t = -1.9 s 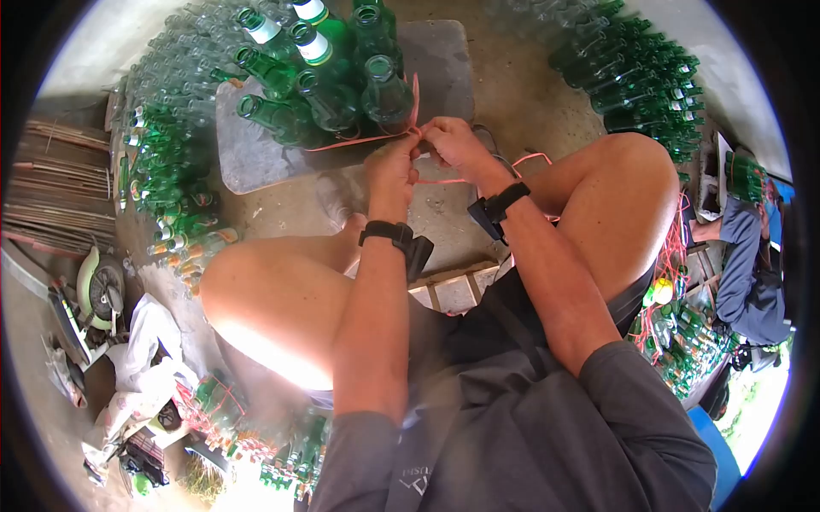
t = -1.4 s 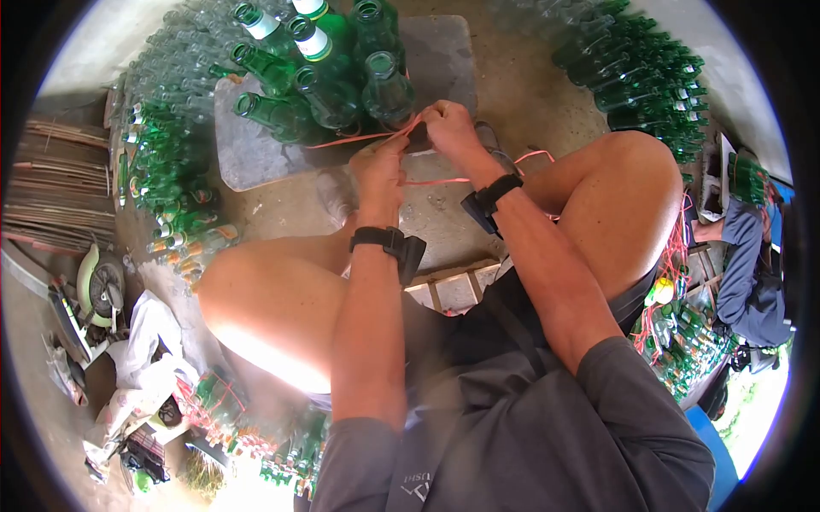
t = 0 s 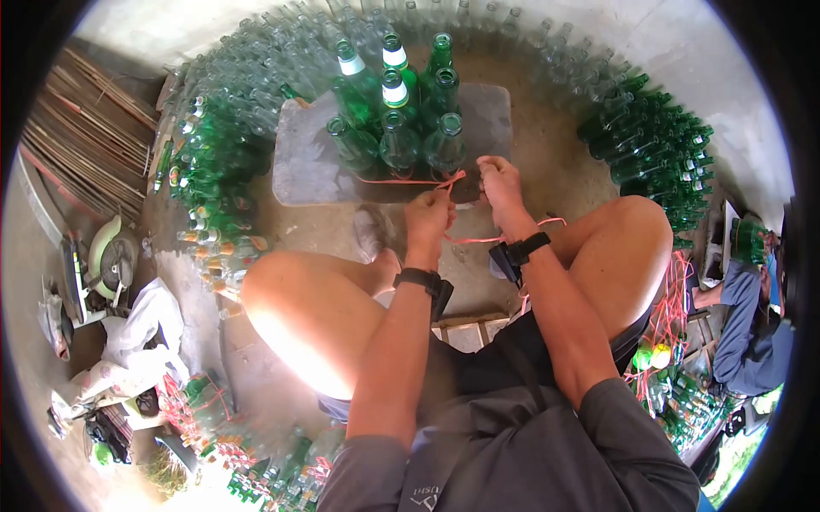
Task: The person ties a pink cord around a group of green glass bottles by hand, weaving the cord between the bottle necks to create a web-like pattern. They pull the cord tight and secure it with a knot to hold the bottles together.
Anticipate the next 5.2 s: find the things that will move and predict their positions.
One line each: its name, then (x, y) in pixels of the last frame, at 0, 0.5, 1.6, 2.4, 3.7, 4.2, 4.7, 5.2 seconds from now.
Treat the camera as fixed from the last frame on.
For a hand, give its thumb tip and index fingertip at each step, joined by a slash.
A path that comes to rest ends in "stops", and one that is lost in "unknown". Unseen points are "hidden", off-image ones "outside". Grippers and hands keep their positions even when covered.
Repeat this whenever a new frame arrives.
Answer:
dark green glass bottle: (442, 100) (442, 100) (443, 107) (449, 107) (463, 106) (468, 102) stops
left hand: (447, 193)/(450, 195) (367, 167)/(361, 159) (363, 103)/(364, 93) (351, 108)/(353, 96) (350, 107)/(352, 96) (347, 108)/(350, 96) (340, 107)/(341, 97) (342, 113)/(343, 102)
right hand: (479, 164)/(474, 166) (461, 117)/(462, 85) (440, 106)/(438, 90) (443, 103)/(442, 87) (460, 101)/(463, 88) (465, 100)/(465, 89) stops

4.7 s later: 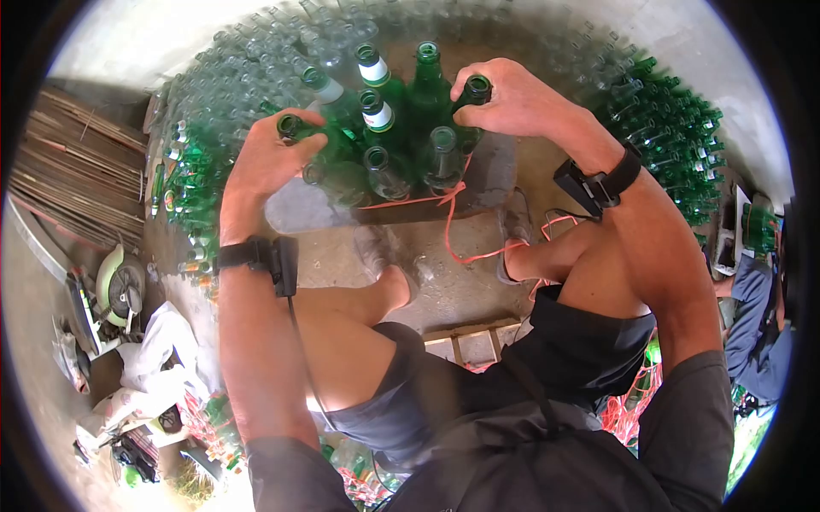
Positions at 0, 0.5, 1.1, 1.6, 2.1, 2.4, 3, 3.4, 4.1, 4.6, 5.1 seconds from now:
green bottle with white neck label: (379, 122) (379, 122) (379, 122) (375, 124) (360, 131) stops
left hand: (318, 139)/(319, 124) (322, 145)/(321, 130) (323, 146)/(320, 129) (323, 148)/(322, 130) (324, 149)/(322, 131) (323, 146)/(317, 125) (297, 166)/(305, 129) (222, 173)/(227, 150) (197, 243)/(182, 230) (205, 236)/(194, 225) (211, 227)/(203, 228)
right hand: (463, 118)/(463, 102) (465, 121)/(465, 102) (435, 91)/(434, 60) (370, 122)/(375, 97) (349, 124)/(353, 101) (339, 130)/(348, 109) (361, 109)/(364, 77) (490, 42)/(485, 35) (517, 52)/(512, 48) (521, 59)/(516, 54) (515, 61)/(513, 56)

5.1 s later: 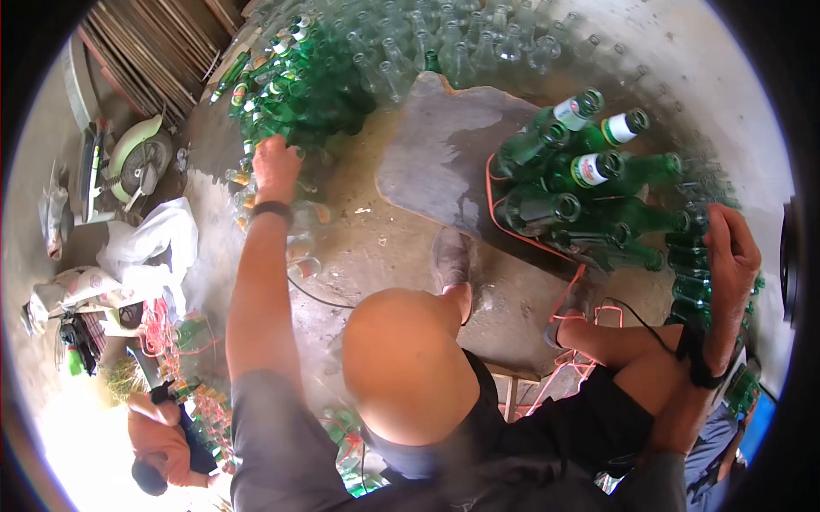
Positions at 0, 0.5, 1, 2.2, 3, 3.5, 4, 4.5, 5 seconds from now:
green bottle with green neck label: (295, 148) (291, 134) (696, 51) (722, 247) (721, 267) (716, 273) (684, 256) (671, 244) (663, 246)
left hand: (294, 148)/(283, 144) (214, 132)/(204, 119) unknown
right hand: (712, 215)/(709, 206) (723, 234)/(718, 228) (732, 244)/(727, 239) (702, 252)/(707, 222) (672, 227)/(675, 204) (673, 227)/(682, 215) (676, 230)/(683, 214) (681, 234)/(679, 212) (679, 230)/(679, 206)

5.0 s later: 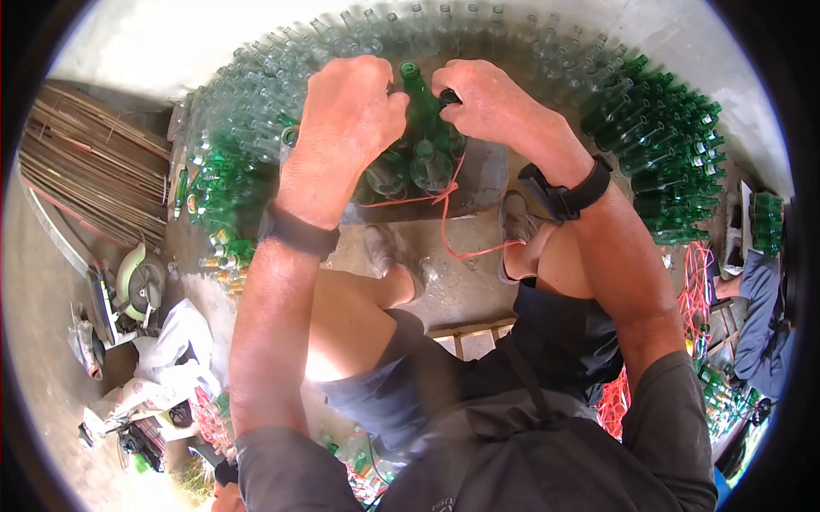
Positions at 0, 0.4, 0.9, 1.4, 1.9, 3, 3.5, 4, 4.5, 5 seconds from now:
pink cord: (447, 192) (447, 192) (447, 192) (447, 192) (447, 192) (447, 192) (447, 192) (447, 192) (447, 192) (447, 223)
left hand: (397, 98)/(382, 85) (401, 110)/(385, 102) (402, 109)/(386, 102) (405, 116)/(390, 105) (394, 123)/(386, 85) (427, 130)/(402, 89) (391, 109)/(376, 72) (247, 169)/(261, 147) (303, 259)/(317, 232) (415, 214)/(408, 202)
right hand: (458, 107)/(442, 91) (448, 108)/(434, 93) (449, 108)/(434, 94) (450, 108)/(438, 95) (432, 102)/(435, 89) (428, 109)/(433, 96) (430, 99)/(431, 75) (471, 22)/(469, 17) (583, 38)/(575, 29) (488, 298)/(483, 277)

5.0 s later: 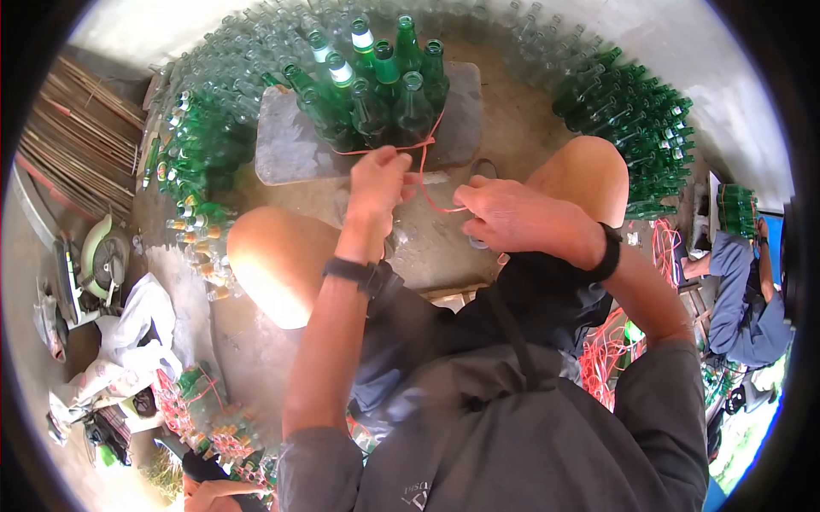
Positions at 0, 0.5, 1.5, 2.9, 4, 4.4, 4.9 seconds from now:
pink cord: (424, 173) (427, 160) (443, 126) (429, 95) (444, 84) (444, 93) (443, 106)
left hand: (399, 147)/(391, 142) (431, 174)/(436, 173) (439, 137)/(392, 88) (429, 104)/(410, 82) (424, 102)/(404, 82) stops
right hand: (471, 228)/(466, 209) (441, 200)/(445, 183) (453, 109)/(462, 109) (409, 62)/(421, 57) (432, 75)/(443, 70) (433, 89)/(447, 87) (446, 115)/(446, 110)

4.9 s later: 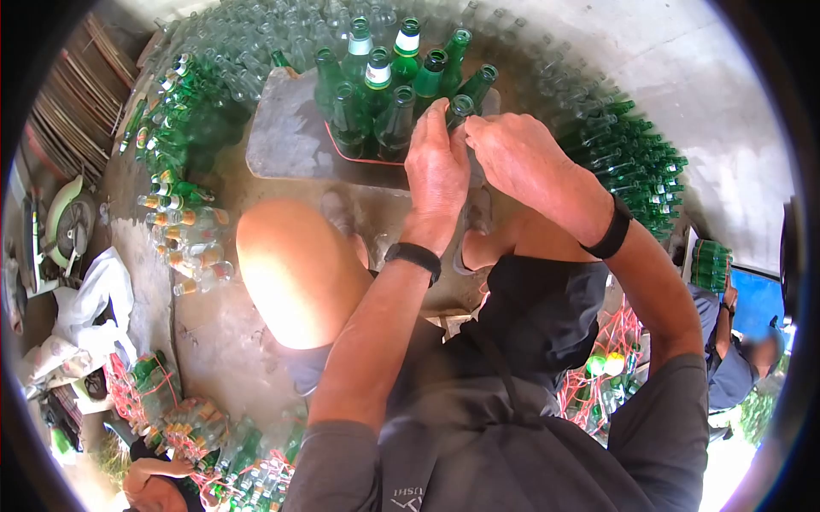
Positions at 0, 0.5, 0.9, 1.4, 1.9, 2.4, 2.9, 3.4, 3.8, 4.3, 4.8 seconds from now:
pink cord: (465, 131) (446, 120) (487, 147) (499, 110) (487, 80) (366, 49) (315, 79) (325, 88) (330, 90) (332, 97) (334, 104)
left hand: (460, 126)/(443, 99) (473, 157)/(467, 124) (471, 141)/(472, 134) (441, 129)/(454, 119) (433, 128)/(447, 123) (405, 132)/(424, 127) (375, 129)/(394, 125) (373, 129)/(393, 126) (372, 125)/(392, 125) (370, 124)/(391, 124) (370, 119)/(392, 118)
right hand: (484, 148)/(485, 142) (485, 157)/(493, 156) (516, 159)/(527, 155) (593, 110)/(604, 118) (598, 64)/(604, 80) outside/(450, 6) (332, 20)/(359, 12) (335, 35)/(349, 25) (338, 29)/(360, 28) (361, 27)/(372, 31) (386, 23)/(401, 29)

